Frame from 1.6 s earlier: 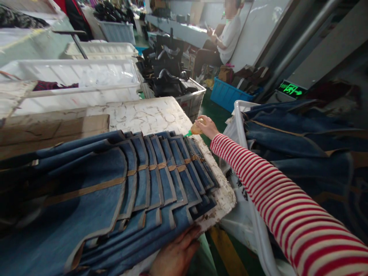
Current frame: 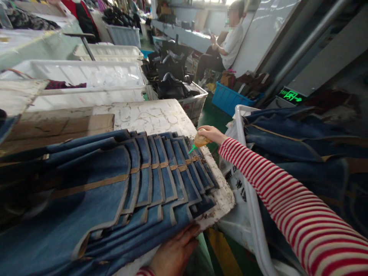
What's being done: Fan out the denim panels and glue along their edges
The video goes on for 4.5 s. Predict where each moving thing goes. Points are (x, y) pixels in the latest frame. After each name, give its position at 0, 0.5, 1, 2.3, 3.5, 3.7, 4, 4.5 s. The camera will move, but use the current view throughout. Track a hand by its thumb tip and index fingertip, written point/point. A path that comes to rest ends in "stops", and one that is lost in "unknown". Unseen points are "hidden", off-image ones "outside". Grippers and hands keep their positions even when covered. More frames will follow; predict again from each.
glue squeeze bottle with green nozzle: (201, 141) (202, 145) (203, 146) (214, 169) (206, 156) (205, 157) (205, 151) (199, 144)
right hand: (199, 132)/(197, 131) (199, 137)/(198, 136) (202, 139)/(200, 137) (210, 160)/(206, 158) (206, 152)/(203, 146) (205, 152)/(202, 145) (206, 146)/(204, 140) (200, 139)/(199, 133)

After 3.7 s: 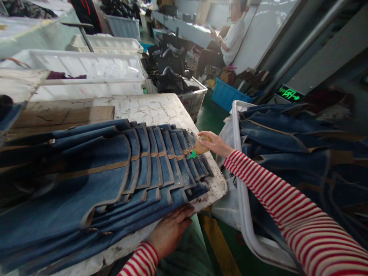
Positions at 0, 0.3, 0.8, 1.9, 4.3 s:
glue squeeze bottle with green nozzle: (201, 146) (201, 141) (196, 135) (196, 125) outside
left hand: (180, 229)/(194, 223) (180, 229)/(194, 223) (178, 230)/(193, 223) (177, 231)/(193, 223) (202, 252)/(207, 235)
right hand: (200, 141)/(198, 136) (202, 136)/(200, 131) (196, 130)/(195, 125) (198, 118)/(198, 115) outside

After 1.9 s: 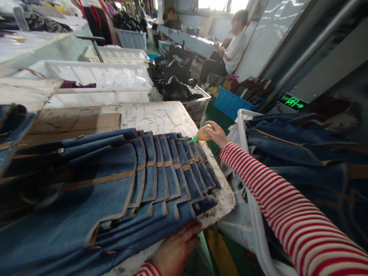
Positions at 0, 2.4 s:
glue squeeze bottle with green nozzle: (204, 134) outside
left hand: (185, 250)/(201, 241) outside/(220, 259)
right hand: (206, 128)/(205, 124) outside

